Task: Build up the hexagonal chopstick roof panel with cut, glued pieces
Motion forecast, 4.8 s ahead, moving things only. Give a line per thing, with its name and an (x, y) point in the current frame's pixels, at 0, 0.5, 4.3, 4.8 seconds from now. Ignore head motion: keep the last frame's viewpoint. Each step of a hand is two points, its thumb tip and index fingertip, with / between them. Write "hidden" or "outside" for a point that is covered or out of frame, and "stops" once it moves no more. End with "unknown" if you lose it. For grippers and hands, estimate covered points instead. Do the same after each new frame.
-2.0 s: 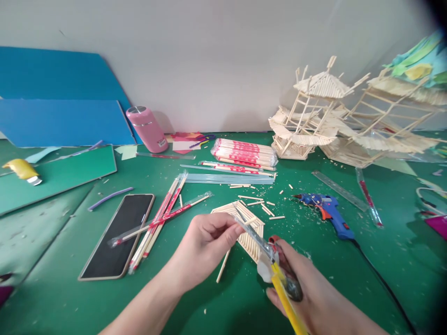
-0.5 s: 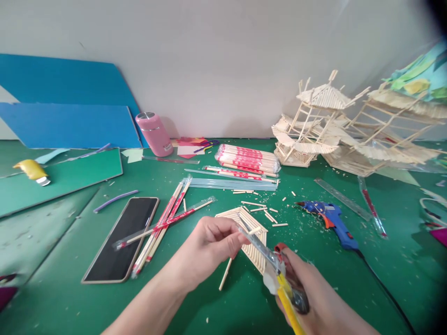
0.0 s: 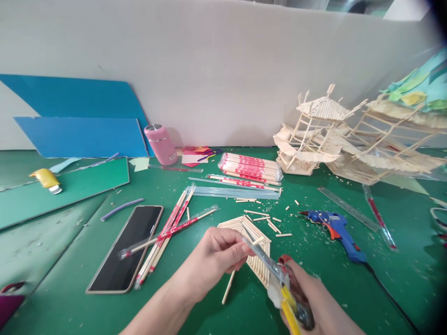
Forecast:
scissors with red and yellow handles: (283, 284) (282, 282) hidden (329, 283)
long bare chopstick length: (243, 245) (243, 241) (195, 241) (195, 241)
left hand: (257, 246)/(257, 264) (255, 244)/(254, 262) (252, 253)/(253, 252) (235, 255)/(237, 263)
right hand: (279, 319)/(270, 281) (284, 310)/(278, 285) unknown

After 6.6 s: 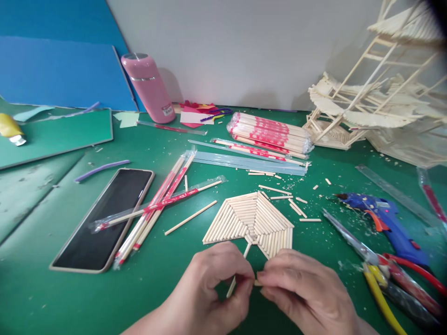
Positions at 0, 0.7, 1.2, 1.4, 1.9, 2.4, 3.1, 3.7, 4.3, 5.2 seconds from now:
short cut chopstick piece: (256, 282) (256, 250) (255, 247) stops
left hand: (243, 274)/(255, 290) (244, 261)/(241, 272) (247, 257)/(243, 275) (246, 257)/(243, 274) (248, 255)/(245, 270) (247, 253)/(244, 268) (248, 251)/(247, 265) stops
right hand: (265, 289)/(259, 286) (263, 252)/(261, 254) (261, 248)/(262, 251) (260, 247)/(265, 252) (265, 248)/(263, 248) (268, 251)/(268, 248) (263, 247)/(262, 253) (268, 251)/(268, 250) (270, 250)/(269, 251) (271, 249)/(267, 251)

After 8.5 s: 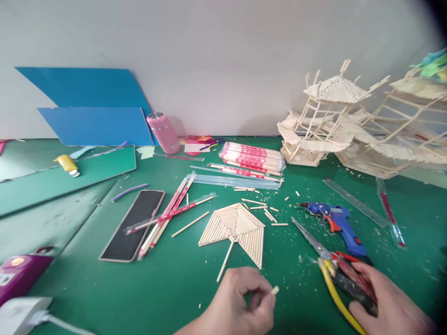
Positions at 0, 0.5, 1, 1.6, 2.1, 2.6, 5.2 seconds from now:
scissors with red and yellow handles: (331, 262) (301, 286) (286, 287) (284, 286) (282, 291) (281, 296) hidden
short cut chopstick piece: (275, 291) (248, 254) (243, 258) (243, 258) (241, 256) (242, 260) hidden
left hand: (270, 298)/(268, 312) (249, 256)/(251, 276) (244, 260)/(250, 273) (244, 262)/(250, 277) (245, 260)/(251, 274) (246, 263)/(253, 274) unknown
right hand: (358, 298)/(354, 271) (306, 290)/(300, 268) (291, 315)/(285, 271) (289, 313)/(282, 268) unknown

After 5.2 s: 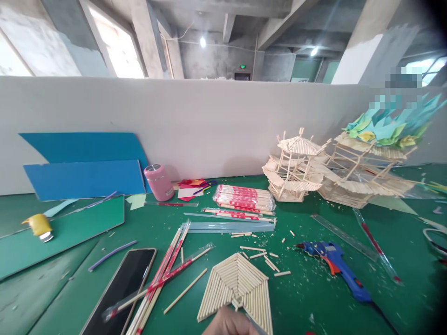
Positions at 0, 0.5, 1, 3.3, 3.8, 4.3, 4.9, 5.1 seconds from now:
short cut chopstick piece: hidden hidden (249, 332) outside outside (250, 333) (246, 326) (247, 329)

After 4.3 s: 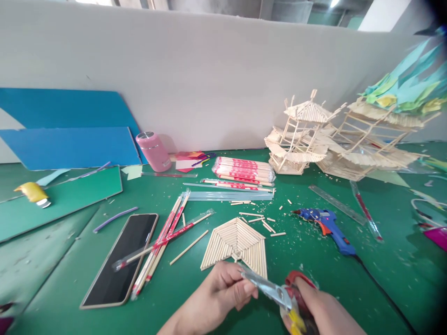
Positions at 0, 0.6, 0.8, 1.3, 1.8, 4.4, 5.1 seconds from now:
scissors with red and yellow handles: (287, 302) (288, 298) (288, 300) (320, 255) stops
blue hot glue gun: (325, 221) (325, 221) (325, 221) (325, 221) (325, 221) (304, 280) (310, 283)
left hand: (256, 285)/(258, 303) (249, 274)/(254, 285) (250, 276)/(257, 289) (251, 274)/(246, 293) (261, 309)/(257, 332) (248, 292)/(248, 299) (246, 290)/(247, 296)

